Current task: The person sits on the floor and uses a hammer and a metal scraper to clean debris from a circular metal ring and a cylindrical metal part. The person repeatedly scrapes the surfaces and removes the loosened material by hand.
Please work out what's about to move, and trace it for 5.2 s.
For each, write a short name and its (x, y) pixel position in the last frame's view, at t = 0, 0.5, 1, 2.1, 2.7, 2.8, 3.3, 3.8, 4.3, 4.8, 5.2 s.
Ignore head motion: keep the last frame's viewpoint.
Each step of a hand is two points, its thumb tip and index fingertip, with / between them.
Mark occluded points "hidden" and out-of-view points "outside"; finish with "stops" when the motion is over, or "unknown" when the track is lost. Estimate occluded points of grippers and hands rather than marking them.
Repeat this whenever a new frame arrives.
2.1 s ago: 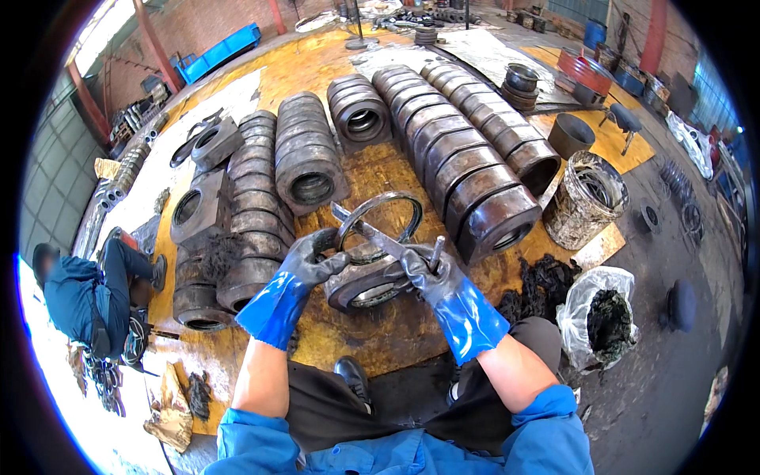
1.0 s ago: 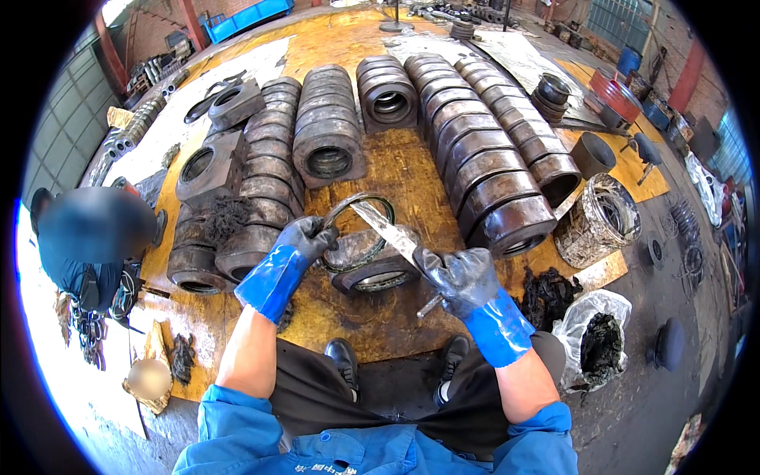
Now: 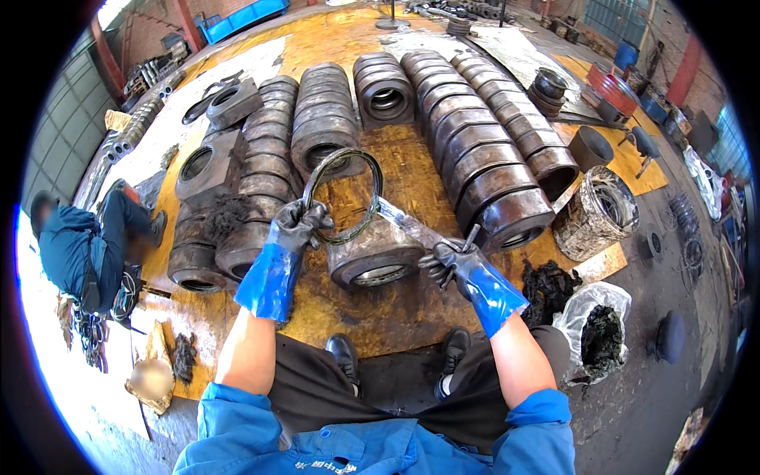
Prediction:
greasy dark metal ring: (342, 196) (335, 169) (332, 154) (346, 178) (313, 142) (313, 143) (319, 146) (341, 160) (362, 174) (350, 164) (375, 189)
flat metal scraper with T-handle: (419, 232) (398, 237) (393, 232) (433, 201) (408, 206) (404, 208) (411, 206) (431, 194) (437, 188) (442, 196) (439, 197)
left hand: (320, 208)/(323, 208) (310, 199)/(317, 197) (314, 197)/(323, 190) (319, 209)/(324, 203) (308, 189)/(313, 178) (310, 190)/(315, 179) (313, 190)/(317, 181) (321, 200)/(327, 193) (338, 210)/(344, 204) (330, 203)/(335, 196) (346, 221)/(352, 215)
right hand: (438, 245)/(431, 246) (424, 255)/(420, 255) (423, 248)/(414, 251) (451, 227)/(447, 214) (440, 231)/(432, 234) (439, 231)/(429, 235) (445, 231)/(440, 228) (467, 221)/(462, 220) (476, 218)/(462, 215) (478, 223)/(473, 222) (473, 221)/(463, 219)

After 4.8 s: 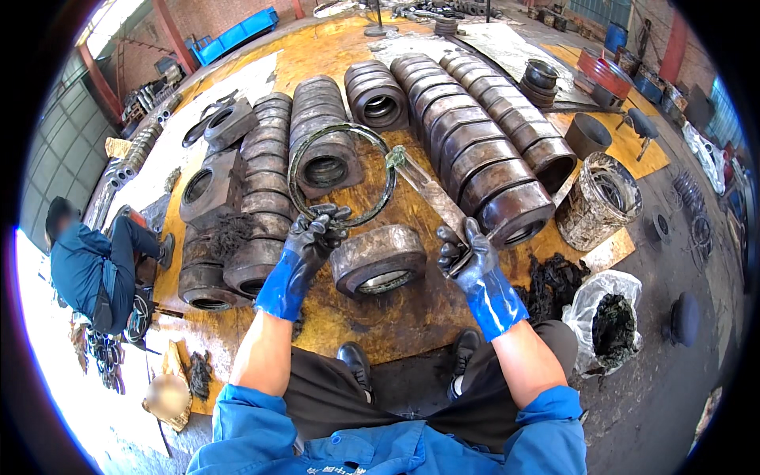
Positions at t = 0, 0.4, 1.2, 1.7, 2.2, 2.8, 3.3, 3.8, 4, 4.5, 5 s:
greasy dark metal ring: (342, 176) (368, 198) (350, 192) (362, 196) (360, 197) (359, 193) (346, 173) (374, 187) (378, 212) (369, 201) (389, 211)
flat metal scraper with T-handle: (435, 198) (432, 200) (591, 177) (608, 356) (583, 382) (592, 373) (599, 348) (459, 180) (434, 184) (405, 213) (428, 210)
left hand: (325, 215)/(331, 208) (342, 232)/(349, 225) (344, 221)/(352, 216) (331, 233)/(339, 225) (334, 233)/(345, 226) (344, 234)/(354, 225) (330, 218)/(337, 208) (350, 230)/(356, 222) (354, 244)/(360, 237) (353, 232)/(357, 227) (365, 244)/(369, 235)
right hand: (473, 222)/(468, 222) (467, 221)/(457, 220) (618, 224)/(608, 219) (603, 358)/(600, 356) (579, 389)/(581, 386) (600, 387)/(594, 381) (604, 367)/(598, 359) (499, 195)/(473, 201) (467, 204)/(444, 209) (446, 229)/(425, 239) (455, 224)/(437, 228)

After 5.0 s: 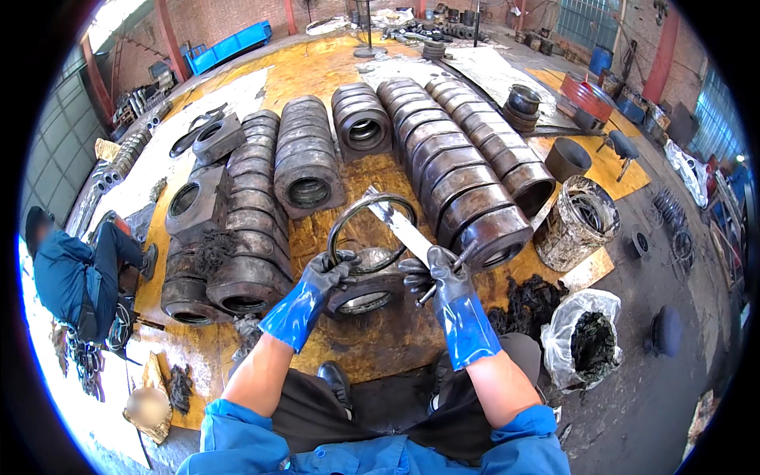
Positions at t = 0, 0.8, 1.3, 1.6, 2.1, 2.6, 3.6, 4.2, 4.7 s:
greasy dark metal ring: (372, 234) (348, 249) (344, 253) (348, 258) (327, 216) (318, 202) (335, 252) (314, 210) (294, 191)
flat metal scraper with T-handle: (408, 235) (366, 278) (390, 257) (394, 256) (408, 250) (384, 264) (359, 266) (393, 251) (390, 244)
left hand: (348, 266)/(351, 257) (328, 262)/(331, 262) (314, 267)/(320, 262) (318, 271)/(324, 269) (307, 238)/(312, 240) (303, 236)/(309, 234) (316, 267)/(318, 266) (295, 234)/(301, 231) (285, 229)/(290, 220)
right hand: (435, 249)/(417, 252) (393, 302)/(389, 281) (430, 292)/(418, 269) (428, 286)/(422, 266) (424, 267)/(419, 270) (413, 275)/(405, 278) (396, 295)/(379, 277) (422, 266)/(411, 262) (429, 262)/(412, 264)

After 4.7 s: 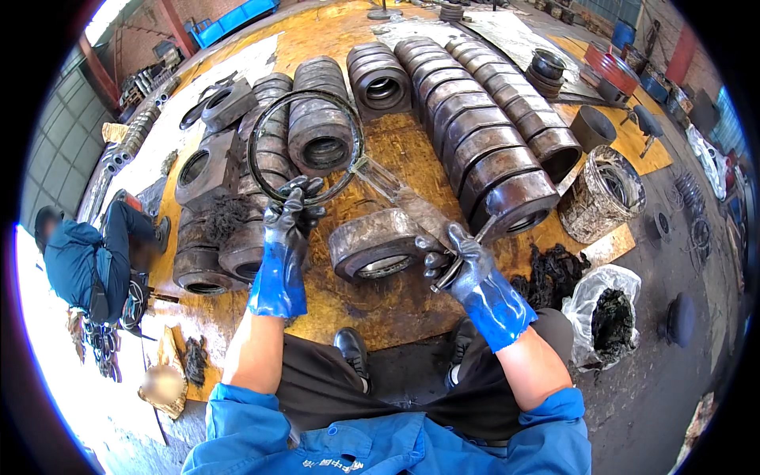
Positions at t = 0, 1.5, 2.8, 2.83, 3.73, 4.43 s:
flat metal scraper with T-handle: (412, 204) (411, 206) (407, 211) (407, 212) (419, 220) (419, 220)

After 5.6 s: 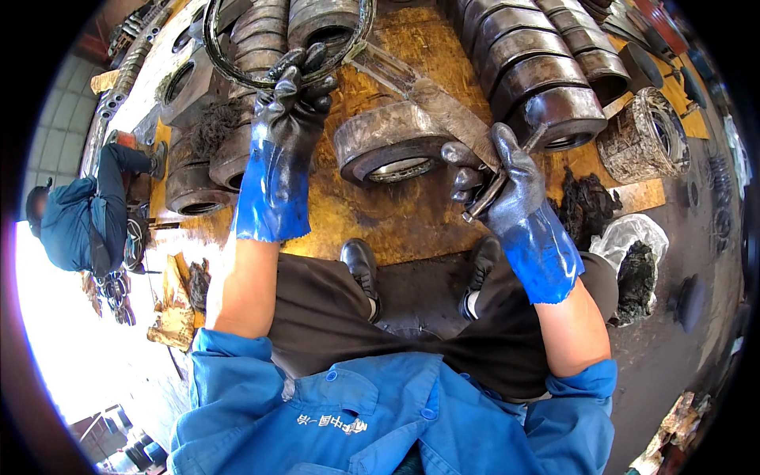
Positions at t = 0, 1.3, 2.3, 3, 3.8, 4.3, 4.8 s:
greasy dark metal ring: (289, 26) (395, 89) (410, 109) (402, 112) (419, 124) (450, 60) (618, 82)
flat metal scraper with T-handle: (437, 104) (501, 90) (507, 95) (497, 118) (483, 124) (532, 96) (692, 129)
left hand: (288, 75)/(297, 59) (354, 125)/(366, 119) (360, 128)/(377, 126) (361, 133)/(373, 130) (390, 145)/(395, 141) (385, 115)/(385, 92) (381, 126)/(383, 107)
right hand: (504, 130)/(466, 130) (570, 117)/(524, 117) (570, 125)/(526, 130) (544, 128)/(524, 141) (512, 136)/(499, 144) (569, 136)/(545, 126) (713, 168)/(691, 146)

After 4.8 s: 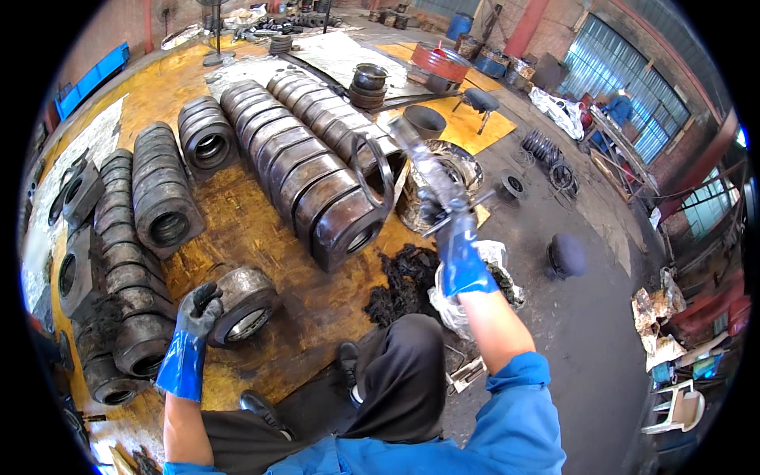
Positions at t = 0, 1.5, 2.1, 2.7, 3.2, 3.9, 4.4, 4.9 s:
greasy dark metal ring: (372, 172) (414, 272) (415, 257) (403, 238) (398, 241) (398, 241) (396, 253) (413, 260)
flat metal scraper with T-handle: (430, 170) (430, 318) (428, 284) (432, 254) (407, 261) (402, 253) (397, 266) (420, 240)
left hand: (215, 302)/(213, 286) (202, 304)/(201, 294) (206, 307)/(207, 296) (217, 305)/(217, 295) (202, 312)/(201, 302) (213, 312)/(212, 304) (215, 307)/(215, 300) (213, 305)/(212, 299)
right hand: (461, 182)/(439, 181) (439, 330)/(428, 330) (433, 310)/(430, 301) (432, 297)/(436, 295) (419, 264)/(409, 274) (419, 257)/(425, 273) (417, 273)/(413, 274) (435, 263)/(428, 267)

